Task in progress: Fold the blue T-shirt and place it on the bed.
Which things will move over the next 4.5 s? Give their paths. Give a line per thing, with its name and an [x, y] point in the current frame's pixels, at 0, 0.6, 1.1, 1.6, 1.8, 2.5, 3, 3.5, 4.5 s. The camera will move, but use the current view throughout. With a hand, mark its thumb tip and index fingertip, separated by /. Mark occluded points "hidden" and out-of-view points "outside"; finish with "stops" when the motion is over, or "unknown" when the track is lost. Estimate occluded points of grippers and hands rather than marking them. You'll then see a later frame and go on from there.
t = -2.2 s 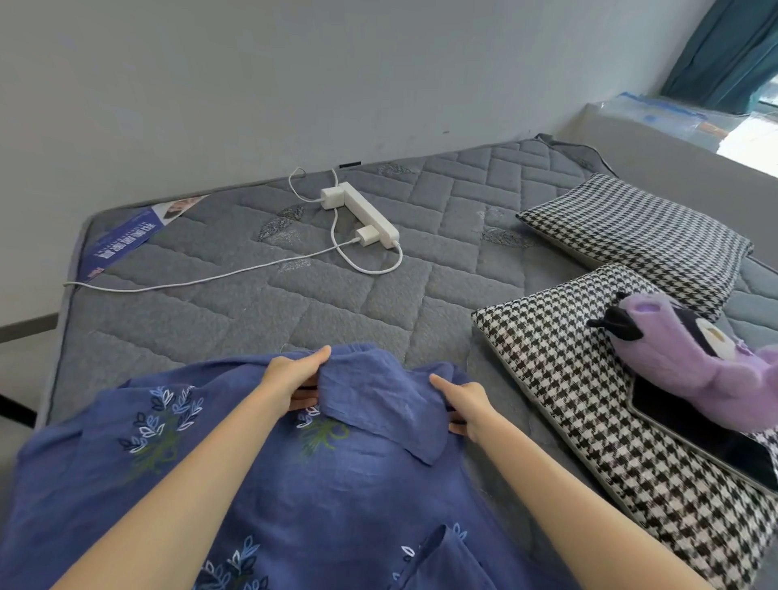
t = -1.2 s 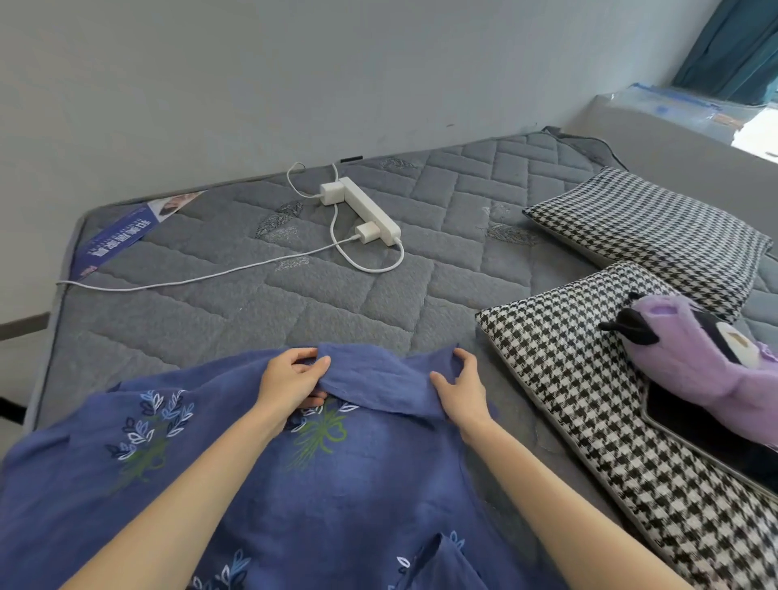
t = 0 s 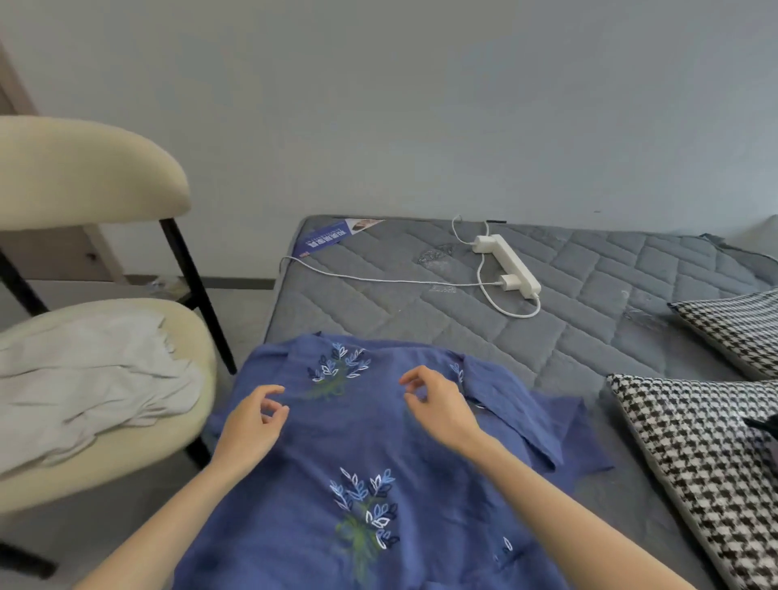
blue embroidered T-shirt: [383, 462] [383, 462] [370, 449] [349, 446] [346, 449] [386, 448] [464, 495] [464, 515] [447, 504]
left hand: [284, 407]/[283, 390] [220, 469]/[203, 455] [236, 463]/[227, 470] [220, 472]/[196, 488] [226, 468]/[213, 477] [246, 445]/[262, 413] [438, 541]/[449, 488] [406, 568]/[408, 520] outside
right hand: [410, 393]/[402, 385] [315, 346]/[305, 345] [301, 345]/[305, 335] [314, 317]/[314, 313] [291, 349]/[265, 330] [337, 304]/[328, 295] [484, 366]/[479, 357] [487, 401]/[489, 384] outside

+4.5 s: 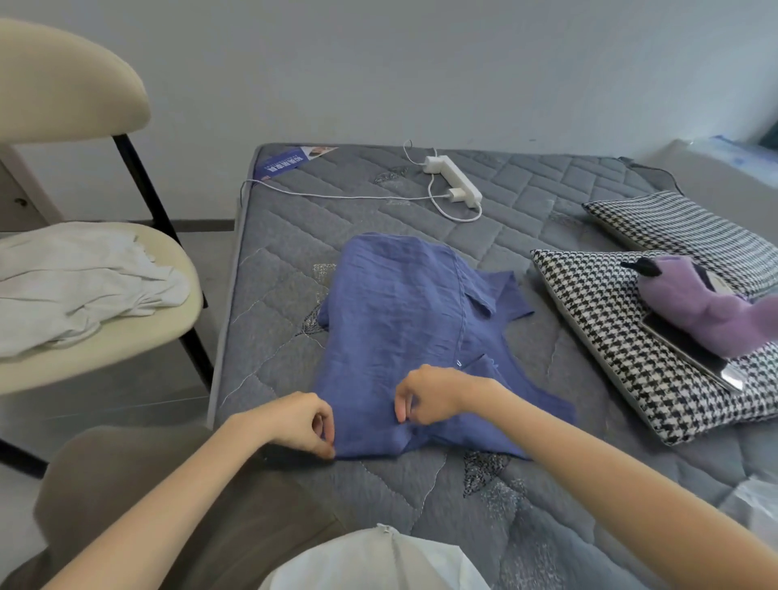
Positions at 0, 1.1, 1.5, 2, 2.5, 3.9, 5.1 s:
blue embroidered T-shirt: [413, 347] [417, 357] [419, 357] [430, 351] [456, 347] [489, 371] [511, 260]
left hand: [333, 454]/[326, 441] [343, 390]/[334, 387] [344, 388]/[343, 387] [352, 376]/[352, 377] [444, 363]/[439, 353] [471, 327]/[458, 341] [483, 200]/[490, 172]
right hand: [416, 408]/[400, 419] [370, 247]/[358, 248] [375, 261]/[356, 254] [390, 233]/[383, 233] [454, 237]/[442, 228] [516, 328]/[533, 355] [563, 207]/[574, 179]

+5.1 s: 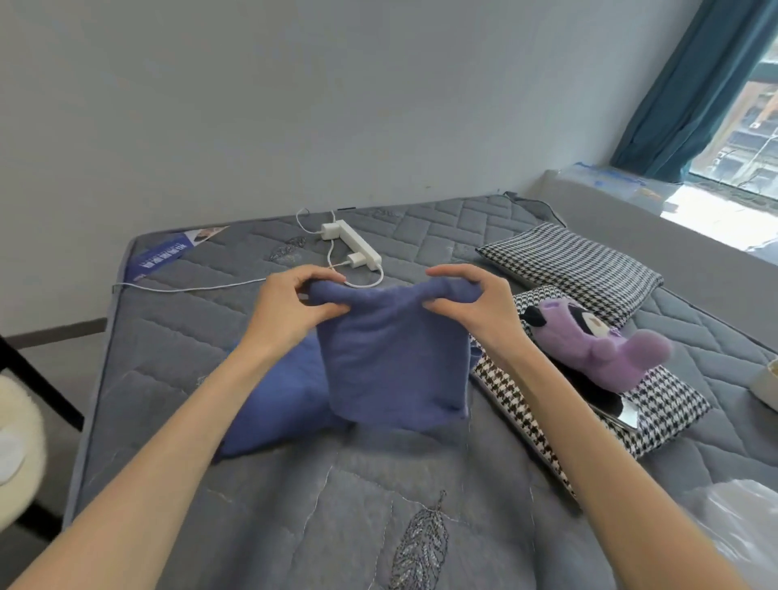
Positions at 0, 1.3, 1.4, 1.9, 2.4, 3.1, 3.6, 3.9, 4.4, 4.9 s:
blue embroidered T-shirt: [395, 353] outside outside outside [202, 565] [203, 563] [209, 460] [267, 361] [280, 367] [249, 368]
left hand: [344, 307]/[343, 280] outside outside [140, 579]/[128, 569] [128, 527]/[91, 533] [155, 543]/[148, 549] [151, 412]/[170, 422] [220, 322]/[233, 335] [229, 349]/[234, 366] [278, 359]/[272, 340]
right hand: [425, 303]/[428, 274] outside/[246, 579] outside [252, 521]/[247, 497] [254, 493]/[290, 455] [264, 469]/[269, 477] [291, 386]/[303, 406] [337, 316]/[345, 334] [337, 341]/[337, 354] [293, 365]/[291, 343]

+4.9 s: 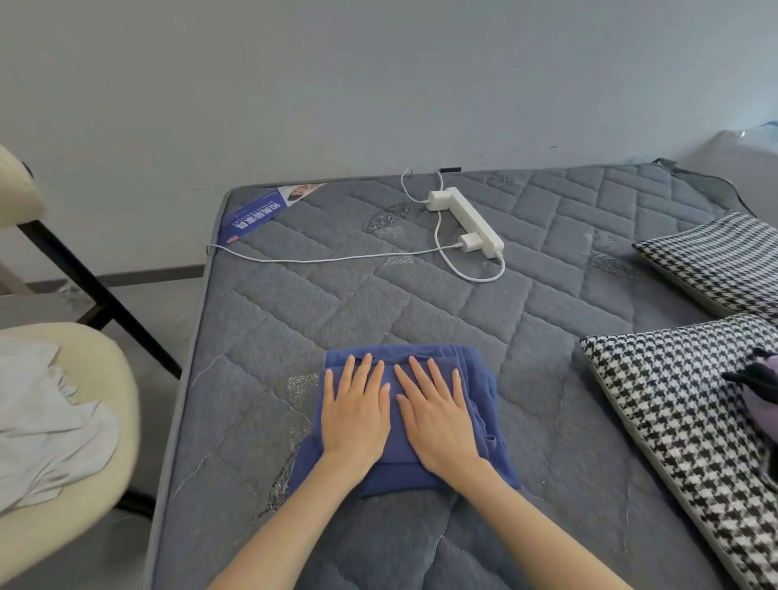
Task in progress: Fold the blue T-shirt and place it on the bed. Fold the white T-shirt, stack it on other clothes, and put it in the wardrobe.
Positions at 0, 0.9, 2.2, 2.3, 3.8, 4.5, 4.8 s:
white printed T-shirt: [44, 426] [44, 426] [22, 428] [31, 428] outside outside outside
left hand: [386, 381]/[377, 351] [328, 394]/[326, 360] outside outside unknown
right hand: [403, 392]/[400, 359] [425, 375]/[419, 350] outside outside unknown

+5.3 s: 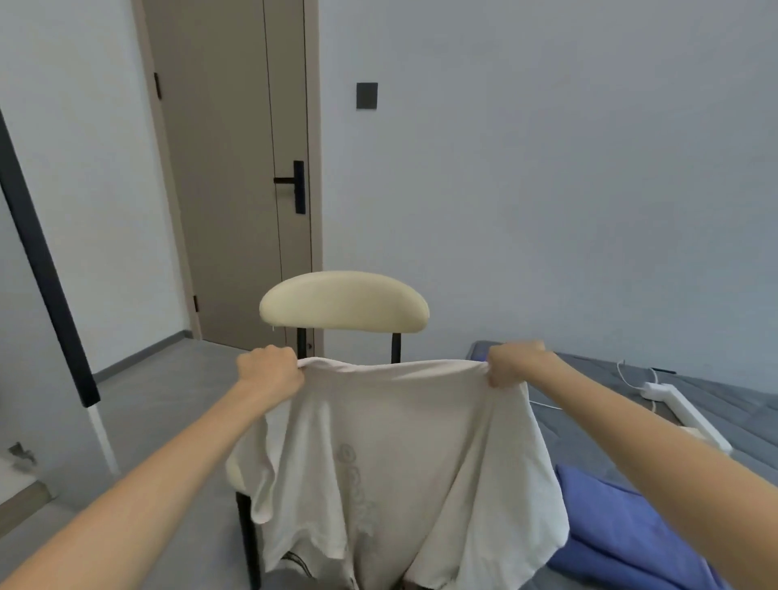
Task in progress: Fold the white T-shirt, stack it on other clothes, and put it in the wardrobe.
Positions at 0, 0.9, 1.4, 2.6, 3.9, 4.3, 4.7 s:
white printed T-shirt: [407, 468] [538, 254] [625, 470] [616, 575] [617, 538] [620, 543] [626, 546]
left hand: [289, 366]/[283, 371] [459, 189]/[492, 163] [517, 449]/[533, 453] [492, 527]/[490, 540] [478, 523]/[499, 525] [482, 477]/[479, 498] [475, 490]/[470, 508]
right hand: [499, 376]/[498, 377] [689, 168]/[670, 146] outside outside [580, 525]/[562, 532] [610, 514]/[604, 546] [592, 551]/[589, 572]

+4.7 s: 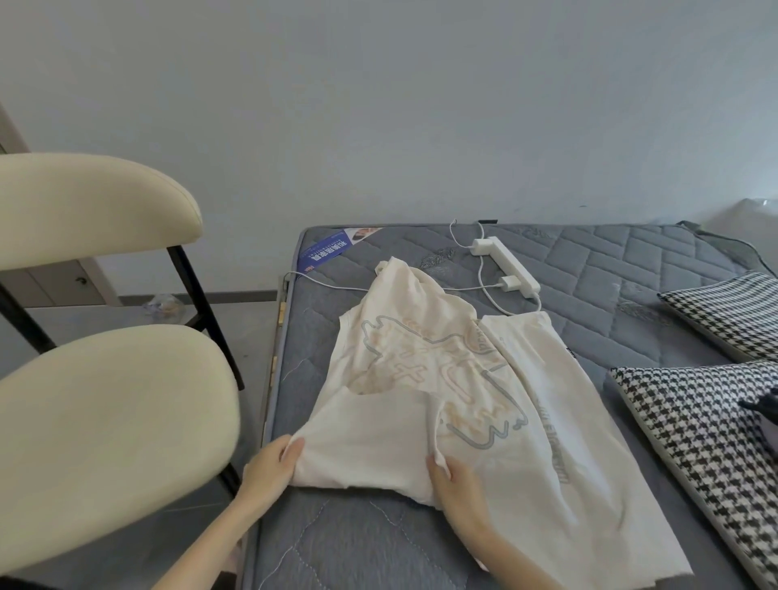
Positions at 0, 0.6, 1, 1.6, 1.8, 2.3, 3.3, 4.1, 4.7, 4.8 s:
left hand: [301, 437]/[295, 463] [301, 453]/[292, 434] [339, 458]/[335, 425] [353, 387]/[356, 361] [357, 371]/[356, 346] [354, 362]/[357, 341] [352, 362]/[357, 343] [382, 339]/[362, 349] [375, 357]/[371, 362] [369, 351]/[367, 355]
right hand: [430, 456]/[428, 480] [441, 469]/[446, 456] [423, 440]/[411, 406] [423, 352]/[419, 336] [425, 328]/[424, 316] [427, 290]/[438, 279] [389, 324]/[392, 315] [412, 346]/[411, 340] [392, 356]/[411, 351] [394, 355]/[412, 352]

